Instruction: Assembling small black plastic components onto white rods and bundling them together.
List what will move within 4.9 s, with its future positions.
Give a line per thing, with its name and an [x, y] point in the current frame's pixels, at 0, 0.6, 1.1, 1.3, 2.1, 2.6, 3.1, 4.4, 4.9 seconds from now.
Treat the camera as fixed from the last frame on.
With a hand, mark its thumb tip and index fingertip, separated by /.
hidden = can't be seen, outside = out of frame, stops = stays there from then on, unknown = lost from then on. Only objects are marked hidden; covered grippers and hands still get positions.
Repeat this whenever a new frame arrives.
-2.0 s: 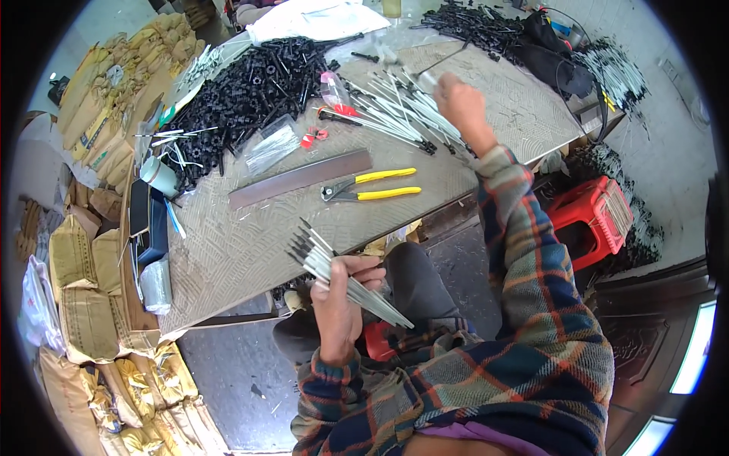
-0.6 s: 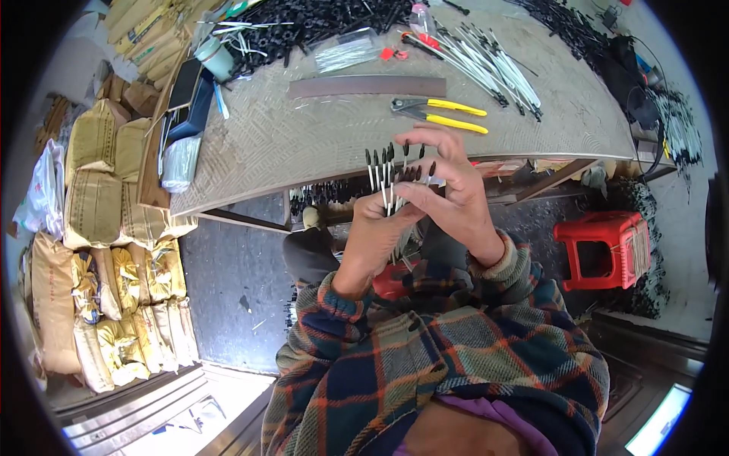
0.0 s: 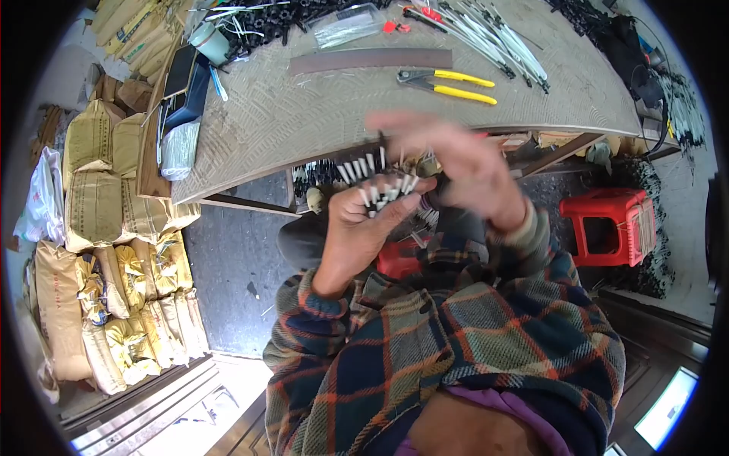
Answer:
bundle of white rods with black fittings: [382, 192] [318, 143] [371, 237] [360, 204] [345, 209] [349, 224] [349, 164] [330, 128] [337, 122]
thin metal wire: hidden hidden hidden hidden hidden hidden hidden [329, 6] [355, 111]
left hand: [416, 199]/[421, 178] [361, 174]/[372, 116] [382, 321]/[418, 308] [377, 277]/[402, 260] [355, 247]/[382, 233] [361, 270]/[381, 254] [364, 198]/[379, 184] [336, 134]/[348, 119] [340, 128]/[354, 114]
right hand: [445, 154]/[406, 125] [395, 225]/[372, 249] [450, 180]/[331, 151] [423, 118]/[338, 120] [360, 170]/[344, 162] [368, 186]/[346, 179] [360, 100]/[339, 95] [352, 28]/[348, 32] [383, 110]/[349, 91]

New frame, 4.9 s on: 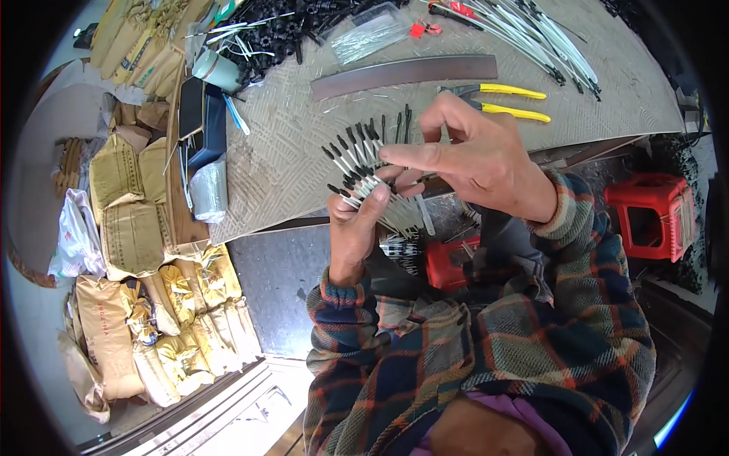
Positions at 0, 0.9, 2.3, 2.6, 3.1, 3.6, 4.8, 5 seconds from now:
bundle of white rods with black fittings: [376, 177] [372, 179] [370, 182] [368, 183] [367, 187] [368, 185] [363, 189] [361, 189]
thin metal wire: [396, 171] [383, 173] [374, 180] [370, 177] [366, 179] [362, 185] [348, 195] [342, 198]
left hand: [381, 187]/[394, 160] [380, 190]/[390, 172] [368, 195]/[374, 174] [368, 189]/[390, 175] [360, 191]/[392, 178] [349, 200]/[371, 172] [351, 212]/[373, 192] [346, 215]/[369, 189]
right hand: [428, 160]/[386, 153] [412, 162]/[386, 154] [386, 183]/[367, 168] [386, 180]/[366, 171] [375, 176]/[358, 169] [371, 192]/[349, 184] [359, 197]/[338, 189] [357, 207]/[336, 196]

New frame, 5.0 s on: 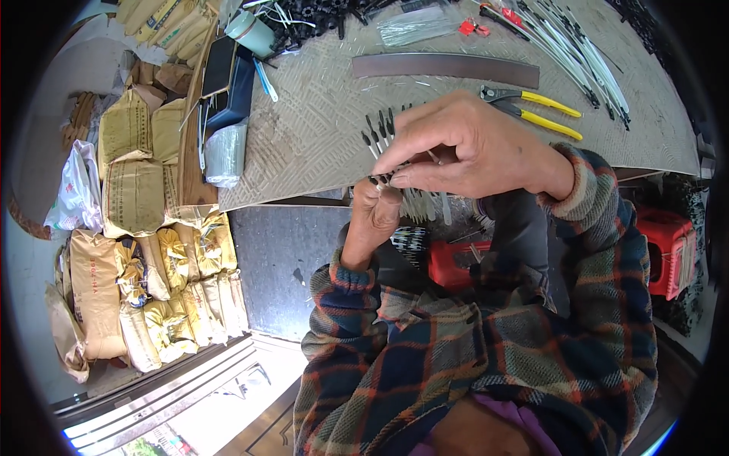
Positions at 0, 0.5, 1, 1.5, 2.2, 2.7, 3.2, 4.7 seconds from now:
bundle of white rods with black fittings: [399, 171] [404, 176] [404, 175] [398, 161] [400, 158] [401, 156] [395, 159] [395, 165]
thin metal wire: [391, 174] [407, 176] [407, 202] [403, 184] [408, 166] [402, 170] [397, 171] [396, 178]
thin metal wire: hidden hidden hidden hidden [421, 124] [417, 123] [412, 114] [392, 121]
left hand: [384, 195]/[402, 173] [435, 199]/[436, 187] [441, 208]/[451, 188] [428, 196]/[438, 181] [432, 186]/[442, 169] [432, 189]/[442, 171] [432, 188]/[442, 172] [431, 194]/[440, 172]
right hand: [404, 187]/[385, 171] [407, 128]/[398, 121] [412, 116]/[389, 106] [409, 23]/[411, 21] [464, 123]/[435, 114] [461, 125]/[435, 116] [436, 121]/[419, 110] [416, 128]/[399, 115]

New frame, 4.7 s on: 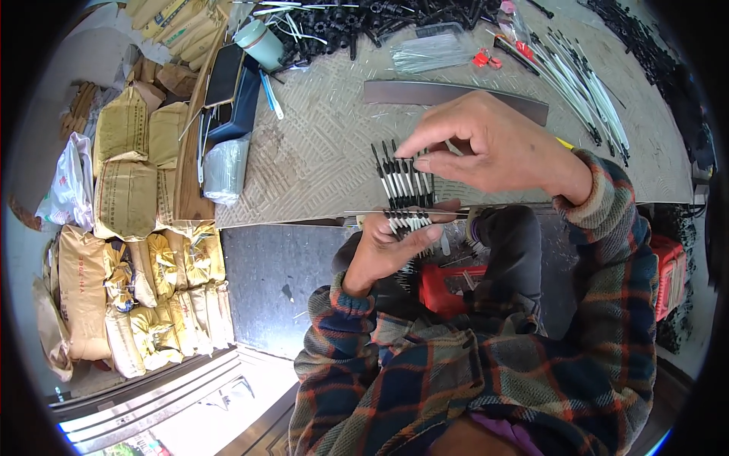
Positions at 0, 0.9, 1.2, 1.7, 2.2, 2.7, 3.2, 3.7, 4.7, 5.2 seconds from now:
bundle of white rods with black fittings: [406, 199] [402, 203] [403, 202] [400, 208] [397, 214] [397, 224] [410, 208] [398, 227] [414, 219] [421, 204]
thin metal wire: [406, 213] [396, 219] [393, 224] [392, 232] [391, 238] [381, 245] [405, 244] [385, 283] [412, 250] [416, 234]
thin metal wire: [410, 158] [393, 164] [387, 169] [383, 179] [381, 185] [377, 193] [396, 190] [391, 242] [417, 225] [418, 224]
left hand: [439, 231]/[449, 210] [431, 236]/[444, 217] [423, 239]/[437, 220] [426, 244]/[439, 225] [424, 250]/[436, 231] [426, 254]/[437, 235] [435, 251]/[447, 235] [417, 269]/[433, 246] [436, 235]/[405, 237] [422, 234]/[415, 177]
right hand: [433, 167]/[417, 153] [399, 173]/[384, 161] [391, 182]/[381, 168] [395, 186]/[395, 173] [396, 184]/[409, 176] [380, 192]/[401, 180] [444, 203]/[414, 162] [422, 224]/[389, 203] [419, 214]/[391, 166] [418, 172]/[400, 134]

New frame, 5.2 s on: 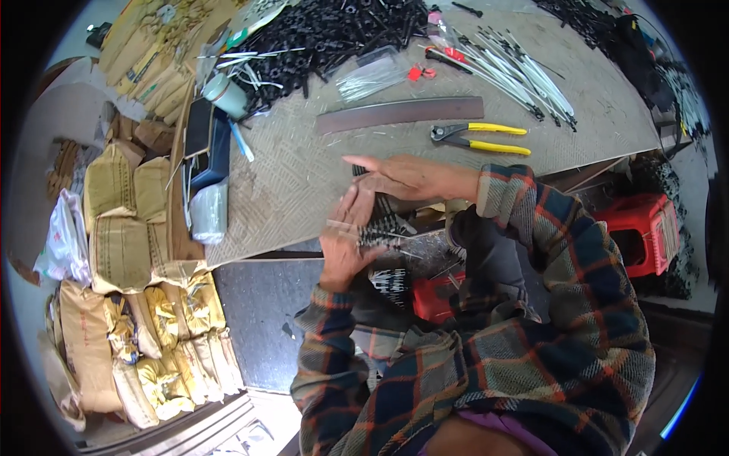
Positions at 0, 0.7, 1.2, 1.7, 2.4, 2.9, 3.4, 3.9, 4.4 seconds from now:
thin metal wire: [382, 243] [402, 266] [404, 266] [401, 272] [400, 272] [398, 272] [396, 273] [401, 269] [405, 265]
thin metal wire: [382, 234] [406, 272] [404, 273] [400, 277] [400, 276] [399, 277] [397, 278] [401, 276] [405, 273]
thin metal wire: hidden hidden [372, 170] [384, 159] [383, 158] [379, 161] [383, 158] [376, 160] hidden
left hand: [389, 243]/[370, 192] [382, 241]/[391, 204] stops
right hand: [369, 186]/[350, 157] [372, 74]/[377, 71] [401, 155]/[392, 152] [422, 159]/[403, 153] [420, 155]/[403, 151] [413, 156]/[397, 153] [418, 154]/[402, 150] [411, 157]/[396, 152] [404, 204]/[380, 182]

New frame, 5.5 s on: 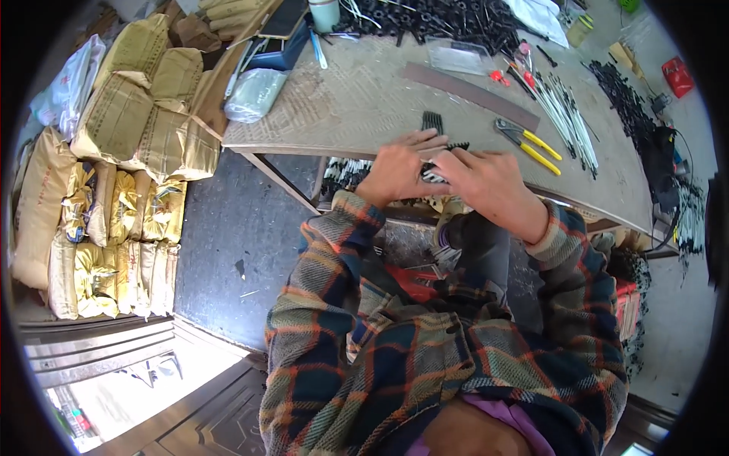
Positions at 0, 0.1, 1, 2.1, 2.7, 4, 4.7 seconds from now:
bundle of white rods with black fittings: [435, 162] [436, 163] [443, 159] [496, 231] [504, 242] [499, 251] [501, 253]
thin metal wire: hidden hidden [449, 150] [503, 202] hidden [498, 215] [508, 220]
thin metal wire: hidden hidden [449, 145] [504, 200] hidden [504, 209] [514, 218]
small black plastic hub: hidden hidden [362, 25] [348, 15] [403, 20] [533, 196] [547, 204]
left hand: [445, 186]/[448, 144] [447, 190]/[448, 144] [442, 183]/[445, 147] [335, 32]/[336, 28] [381, 28]/[374, 25] [482, 225]/[470, 190] [484, 233]/[486, 197]
right hand: [447, 175]/[452, 163] [452, 178]/[457, 169] [426, 175]/[418, 156] [496, 221]/[485, 214] [500, 230]/[479, 234] [487, 246]/[484, 230] [488, 255]/[485, 239]

